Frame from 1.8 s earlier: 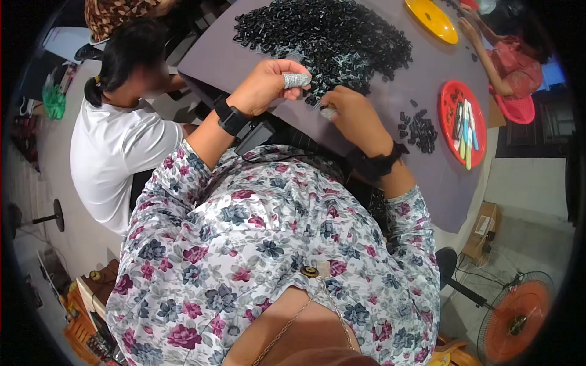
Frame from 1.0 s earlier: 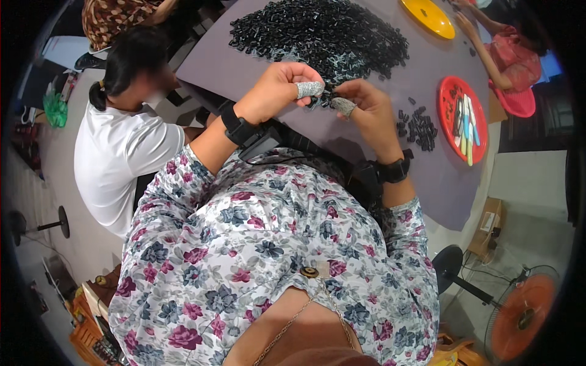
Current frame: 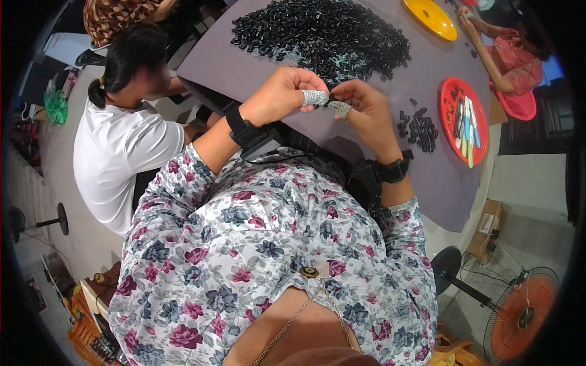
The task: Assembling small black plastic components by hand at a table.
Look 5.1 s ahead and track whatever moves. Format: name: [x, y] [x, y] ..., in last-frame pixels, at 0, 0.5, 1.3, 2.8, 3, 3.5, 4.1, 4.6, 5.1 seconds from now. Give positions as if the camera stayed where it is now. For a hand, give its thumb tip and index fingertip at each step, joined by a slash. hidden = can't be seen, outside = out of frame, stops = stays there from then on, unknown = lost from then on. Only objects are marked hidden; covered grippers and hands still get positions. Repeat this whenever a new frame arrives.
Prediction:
left hand: [317, 98]/[326, 96] [317, 103]/[330, 89] [324, 112]/[339, 97] [285, 93]/[289, 86] [289, 101]/[301, 94] [283, 98]/[298, 93] [309, 104]/[324, 98] [316, 106]/[322, 104] [317, 104]/[326, 100]
right hand: [338, 109]/[332, 92] [333, 117]/[326, 99] [327, 123]/[335, 114] [351, 115]/[344, 110] [346, 120]/[338, 112] [341, 114]/[335, 107] [354, 112]/[348, 102] [360, 120]/[358, 112] [359, 123]/[355, 115]

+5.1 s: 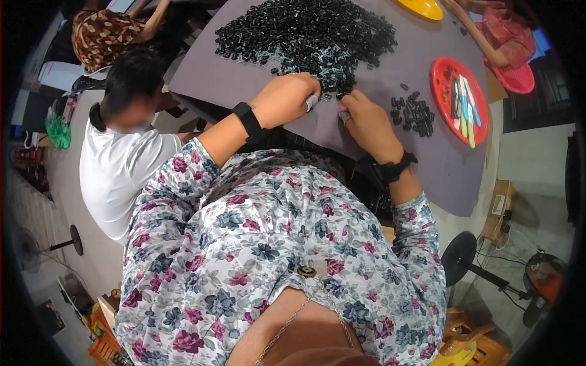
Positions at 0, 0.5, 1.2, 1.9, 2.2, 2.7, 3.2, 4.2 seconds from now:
small black plastic shell: hidden [337, 101] [328, 92] [327, 89] [328, 89] [330, 76] [330, 77] [320, 92]
small black plastic clip: hidden [315, 93] [325, 95] [324, 94] [325, 97] [325, 86] [317, 83] [316, 92]
left hand: [306, 100]/[315, 94] [300, 90]/[314, 88] [318, 91]/[324, 89] [312, 92]/[323, 91] [311, 97]/[323, 95] [301, 90]/[321, 86] [303, 86]/[313, 84] [306, 89]/[311, 90]
right hand: [351, 113]/[346, 106] [343, 110]/[339, 102] [337, 102]/[329, 90] [333, 100]/[330, 85] [333, 101]/[328, 86] [340, 90]/[332, 71] [340, 86]/[333, 76] [329, 94]/[324, 89]

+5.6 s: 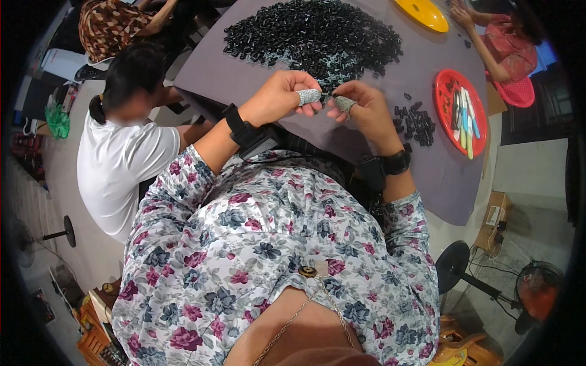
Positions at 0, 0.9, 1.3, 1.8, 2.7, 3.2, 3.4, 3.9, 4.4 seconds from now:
small black plastic shell: [331, 95] [346, 104] hidden hidden hidden hidden hidden hidden hidden
small black plastic clip: [323, 96] [317, 97] [316, 98] [322, 98] [325, 105] [326, 103] [328, 102] [327, 108] [328, 102]
small black plastic shell: hidden hidden [348, 105] [345, 94] [331, 104] [336, 104] [339, 98] [330, 108] [320, 92]
left hand: [310, 95]/[320, 94] [309, 93]/[313, 95] [308, 95]/[313, 95] [315, 96]/[319, 97] [319, 104]/[323, 105] [318, 102]/[322, 103] [319, 102]/[323, 102] [319, 107]/[326, 106] [316, 101]/[328, 91]
right hand: [341, 101]/[333, 93] [358, 109]/[352, 100] [358, 113]/[350, 102] [349, 100]/[344, 97] [338, 115]/[332, 99] [342, 110]/[334, 101] [343, 105]/[340, 96] [336, 112]/[332, 105] [336, 117]/[326, 101]

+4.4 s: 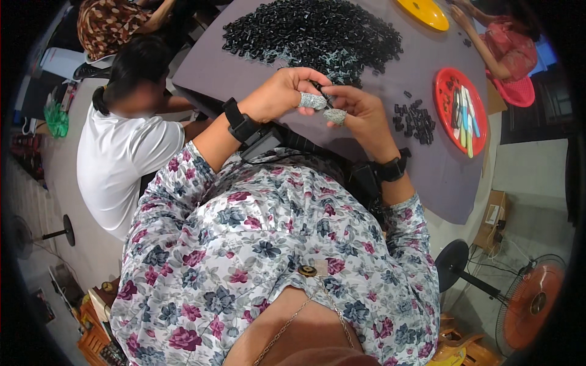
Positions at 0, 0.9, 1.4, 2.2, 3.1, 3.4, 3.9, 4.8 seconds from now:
small black plastic shell: [320, 90] [323, 100] [325, 108] hidden hidden hidden hidden hidden
small black plastic clip: hidden hidden hidden hidden hidden [303, 101] [312, 101] [320, 102]
left hand: [316, 98]/[328, 88] [318, 109]/[331, 101] [319, 126]/[336, 109] [323, 109]/[334, 103] [287, 103]/[294, 100] [292, 99]/[301, 96] [297, 97]/[311, 97] [304, 107]/[317, 105]
right hand: [335, 115]/[325, 99] [331, 122]/[326, 109] [325, 135]/[330, 122] [400, 117]/[402, 108] [339, 100]/[331, 96] [342, 104]/[335, 98] [337, 113]/[329, 101] [329, 111]/[324, 94]

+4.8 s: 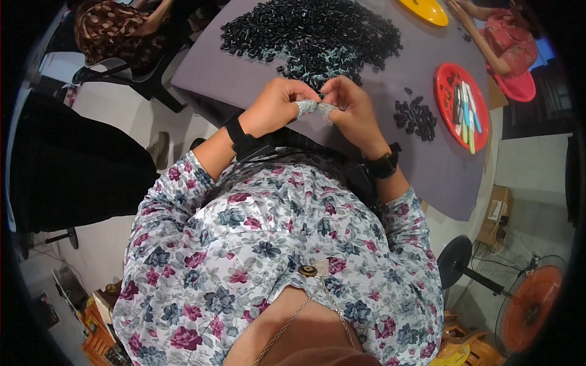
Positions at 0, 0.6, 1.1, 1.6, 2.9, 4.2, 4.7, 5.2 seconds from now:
small black plastic shell: hidden hidden hidden [349, 83] [321, 97] [322, 120] hidden hidden
left hand: [303, 107]/[316, 105] [301, 99]/[312, 96] [295, 96]/[310, 93] [302, 90]/[312, 89] [310, 99]/[321, 87] [318, 138]/[336, 125] [326, 100]/[339, 98] [320, 91]/[324, 85]
right hand: [328, 110]/[322, 94] [363, 82]/[359, 68] [358, 86]/[355, 74] [359, 89]/[350, 76] [329, 111]/[319, 97] [319, 148]/[328, 139] [399, 114]/[396, 103] [377, 115]/[372, 107]

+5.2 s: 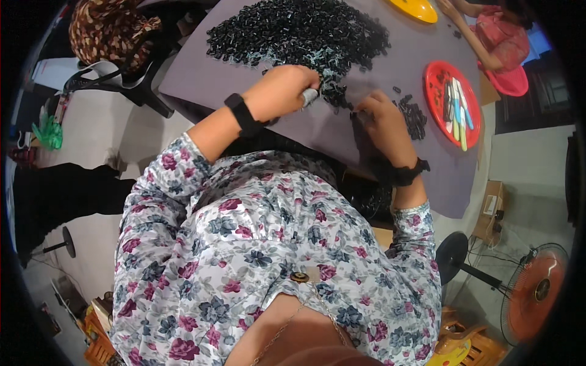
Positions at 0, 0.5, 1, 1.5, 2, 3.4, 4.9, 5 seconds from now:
left hand: [307, 94]/[311, 88] [274, 97]/[281, 93] [289, 111]/[293, 109] [278, 109]/[288, 104] [275, 110]/[289, 104] [264, 97]/[277, 85] [269, 75]/[274, 69] [270, 76]/[274, 70]
right hand: [366, 116]/[361, 108] [330, 105]/[321, 96] [349, 112]/[340, 102] [355, 110]/[347, 100] [346, 113]/[337, 101] [342, 120]/[334, 109] [327, 115]/[324, 107] [327, 115]/[324, 107]

